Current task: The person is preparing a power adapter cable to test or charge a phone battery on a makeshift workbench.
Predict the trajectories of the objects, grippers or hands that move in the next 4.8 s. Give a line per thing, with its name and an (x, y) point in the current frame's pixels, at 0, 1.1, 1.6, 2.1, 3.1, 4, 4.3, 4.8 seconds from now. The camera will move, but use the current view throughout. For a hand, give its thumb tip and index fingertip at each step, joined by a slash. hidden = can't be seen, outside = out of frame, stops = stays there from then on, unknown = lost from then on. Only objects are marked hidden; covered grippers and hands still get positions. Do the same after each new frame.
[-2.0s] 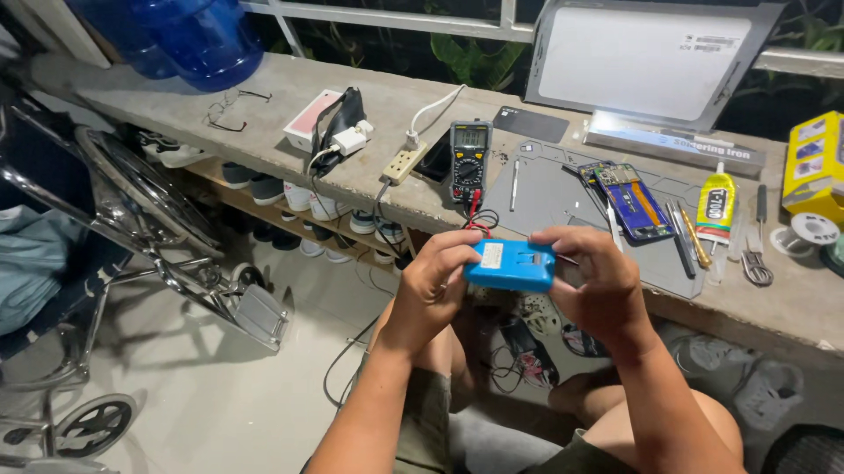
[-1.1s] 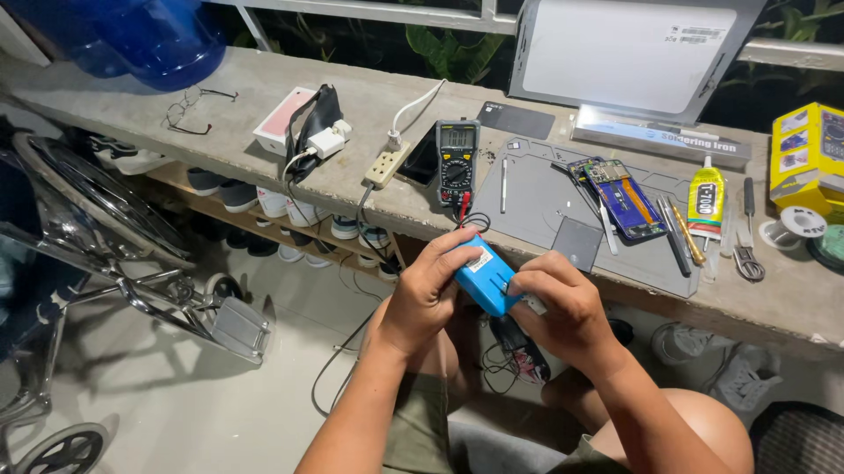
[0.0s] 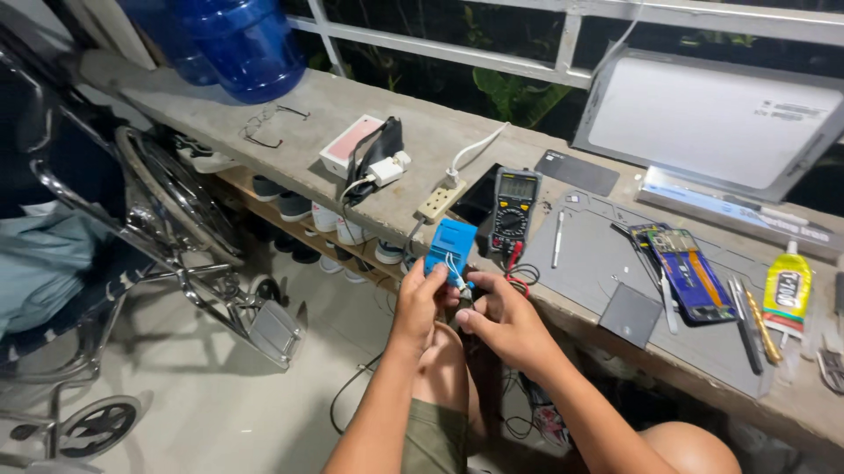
blue power adapter: (450, 249) (418, 209) (419, 212) stops
thin black adapter cable: (470, 298) (461, 257) (463, 257) (466, 259) (465, 261) (481, 272) (497, 267) (498, 273)
left hand: (445, 264)/(450, 263) (403, 210)/(405, 199) (407, 211)/(406, 203) (429, 234)/(408, 195) (428, 227)/(414, 202) (494, 301)/(497, 304) (459, 266)/(469, 254) (476, 275)/(485, 260)
right hand: (462, 313)/(472, 275) (465, 277)/(457, 250) (464, 272)/(456, 244) (461, 272)/(451, 244) (460, 274)/(451, 247) (490, 283)/(484, 256) (539, 310)/(523, 306) (630, 333)/(623, 342)

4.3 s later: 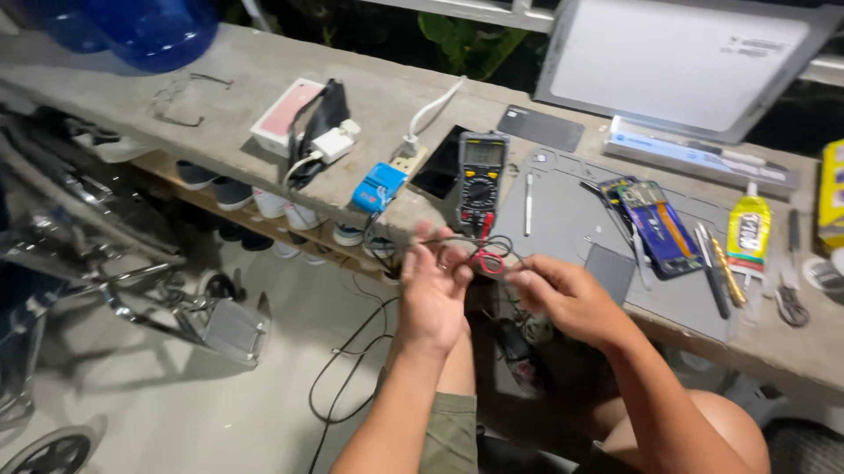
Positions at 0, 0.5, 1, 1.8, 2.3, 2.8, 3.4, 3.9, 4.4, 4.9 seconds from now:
thin black adapter cable: (468, 242) (473, 249) (536, 251) (561, 223) (548, 263) (558, 262) (621, 259) (616, 266) (633, 267) (637, 268)
left hand: (429, 248)/(438, 233) (449, 257)/(456, 238) (467, 244)/(479, 230) (479, 243)/(490, 221) (500, 249)/(513, 236) (641, 334)/(635, 350) (616, 268)/(620, 269) (614, 272)/(618, 279) (628, 276)/(629, 280) (637, 276)/(638, 280)
right hand: (518, 285)/(501, 281) (612, 299)/(604, 308) (650, 310)/(641, 317) (636, 301)/(614, 306) (641, 297)/(620, 294) (644, 271)/(638, 272) (631, 251)/(637, 230) (624, 255)/(628, 234) (640, 250)/(650, 225) (648, 253)/(641, 238)

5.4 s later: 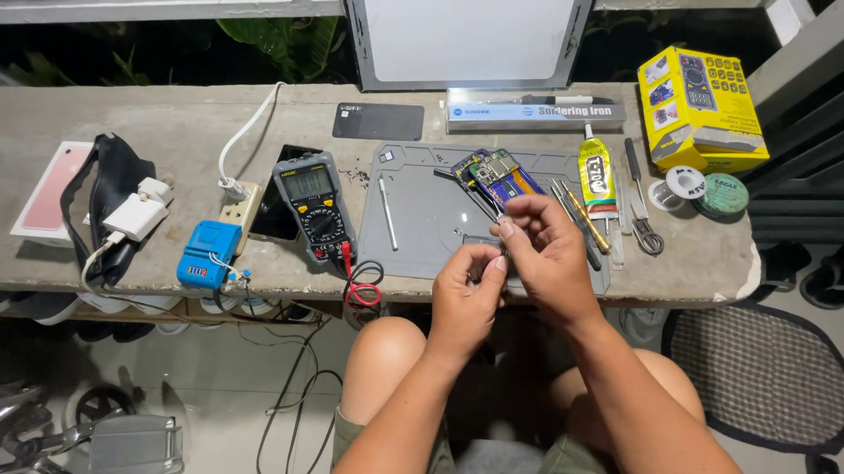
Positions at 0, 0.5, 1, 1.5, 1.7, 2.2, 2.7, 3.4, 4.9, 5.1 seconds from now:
thin black adapter cable: (502, 249) (476, 237) (455, 240) (452, 228) (446, 230) (435, 224) (429, 219) (429, 217) (466, 220) (462, 231)
left hand: (502, 261)/(504, 260) (485, 250)/(484, 247) (456, 247)/(454, 246) (449, 230)/(448, 237) (443, 232)/(442, 242) (430, 227)/(427, 239) (424, 223)/(422, 235) (424, 222)/(425, 233) (464, 220)/(464, 227) (468, 231)/(464, 234)
right hand: (507, 224)/(507, 210) (484, 234)/(491, 210) (527, 204)/(530, 191) (541, 208)/(537, 195) (533, 222)/(529, 210) (542, 246)/(538, 236) (522, 260)/(517, 252) (543, 253)/(537, 244) (481, 212)/(477, 207) (478, 217)/(481, 220)

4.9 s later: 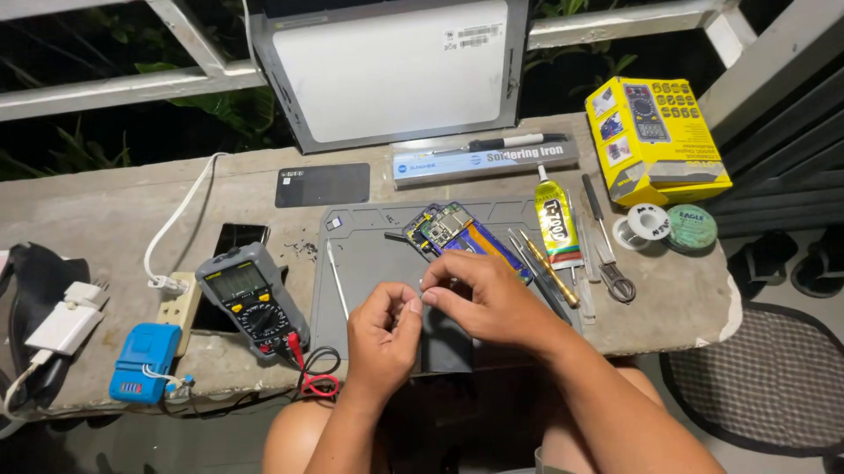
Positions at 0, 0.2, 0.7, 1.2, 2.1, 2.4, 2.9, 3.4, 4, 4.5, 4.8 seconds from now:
thin black adapter cable: (417, 302) (413, 316) (407, 303) (406, 289) (395, 280) (384, 285) (394, 311) (393, 312) (387, 294) (398, 295) (393, 286)
yellow glue tube: (557, 222) (557, 222) (557, 222) (557, 222) (579, 200) (619, 247) (613, 299) stops
left hand: (415, 301)/(417, 308) (422, 311)/(418, 316) (409, 302)/(407, 317) (400, 295)/(403, 301) (390, 282)/(390, 292) (382, 285)/(382, 287) (385, 309)/(391, 311) (386, 312)/(389, 316) (382, 295)/(388, 290) (392, 300)/(393, 297) (388, 288)/(391, 288)
right hand: (430, 293)/(426, 287) (427, 302)/(431, 304) (421, 288)/(424, 296) (488, 228)/(485, 243) (578, 213)/(579, 184) (629, 258)/(634, 248) (443, 298)/(437, 289) (405, 292)/(397, 305) (435, 274)/(423, 267) (424, 296)/(412, 291) (440, 341)/(435, 309)

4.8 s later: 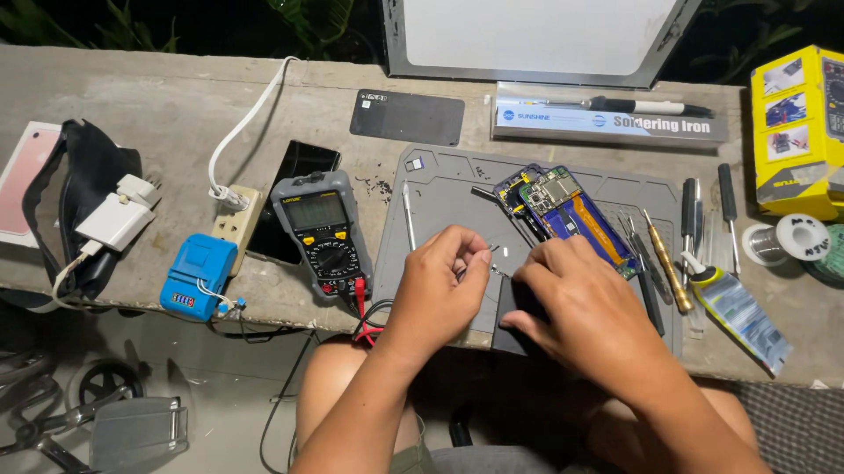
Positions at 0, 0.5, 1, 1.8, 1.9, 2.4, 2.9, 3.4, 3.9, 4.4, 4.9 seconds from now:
thin black adapter cable: (487, 252) (483, 250) (453, 255) (459, 256) (454, 255) (442, 270) (462, 275) (470, 286) (471, 310) (475, 293) (485, 268)
flat dark phone battery: (520, 316) (518, 313) (510, 350) (502, 339) (505, 335) (502, 313) (489, 322) (505, 334) stops
left hand: (481, 252)/(484, 254) (475, 254)/(477, 254) (446, 261)/(447, 264) (453, 263)/(455, 265) (449, 261)/(451, 262) (434, 271)/(436, 277) (450, 276)/(455, 276) (465, 280)/(467, 279) (453, 265)/(444, 254) (473, 270)/(467, 266) (480, 283)/(490, 281)
right hand: (521, 320)/(521, 284) (510, 362)/(518, 284) (486, 310)/(492, 290) (513, 380)/(513, 329) (518, 371)/(516, 325) (530, 347)/(526, 331) (475, 288)/(467, 274) (477, 287)/(479, 276) (500, 261)/(513, 232) (499, 272)/(508, 247) (506, 261)/(516, 245)

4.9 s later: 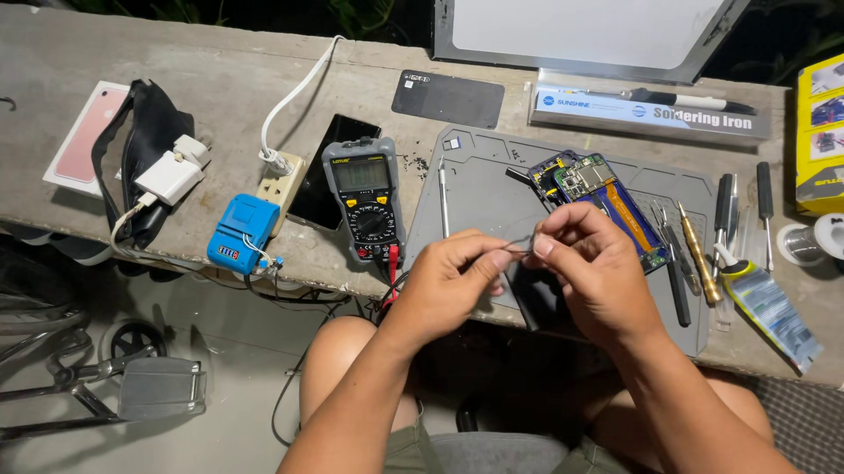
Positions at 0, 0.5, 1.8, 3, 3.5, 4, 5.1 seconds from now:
thin black adapter cable: (517, 245) (516, 273) (492, 247) (469, 291) (485, 282) (505, 277) (495, 282)
digital multimeter with leads: (365, 199) (365, 199) (365, 199) (365, 199) (364, 198) (387, 197) (401, 188)
left hand: (512, 258)/(521, 257) (492, 244)/(528, 283) (517, 255)/(512, 250) (384, 253)/(390, 248) (349, 204)/(342, 174) (369, 197)/(369, 164) (363, 154)/(334, 103)
right hand: (538, 241)/(548, 226) (548, 237)/(561, 231) (538, 233)/(553, 202) (486, 257)/(487, 253) (496, 243)/(499, 237) (515, 239)/(518, 234) (503, 239)/(508, 232)

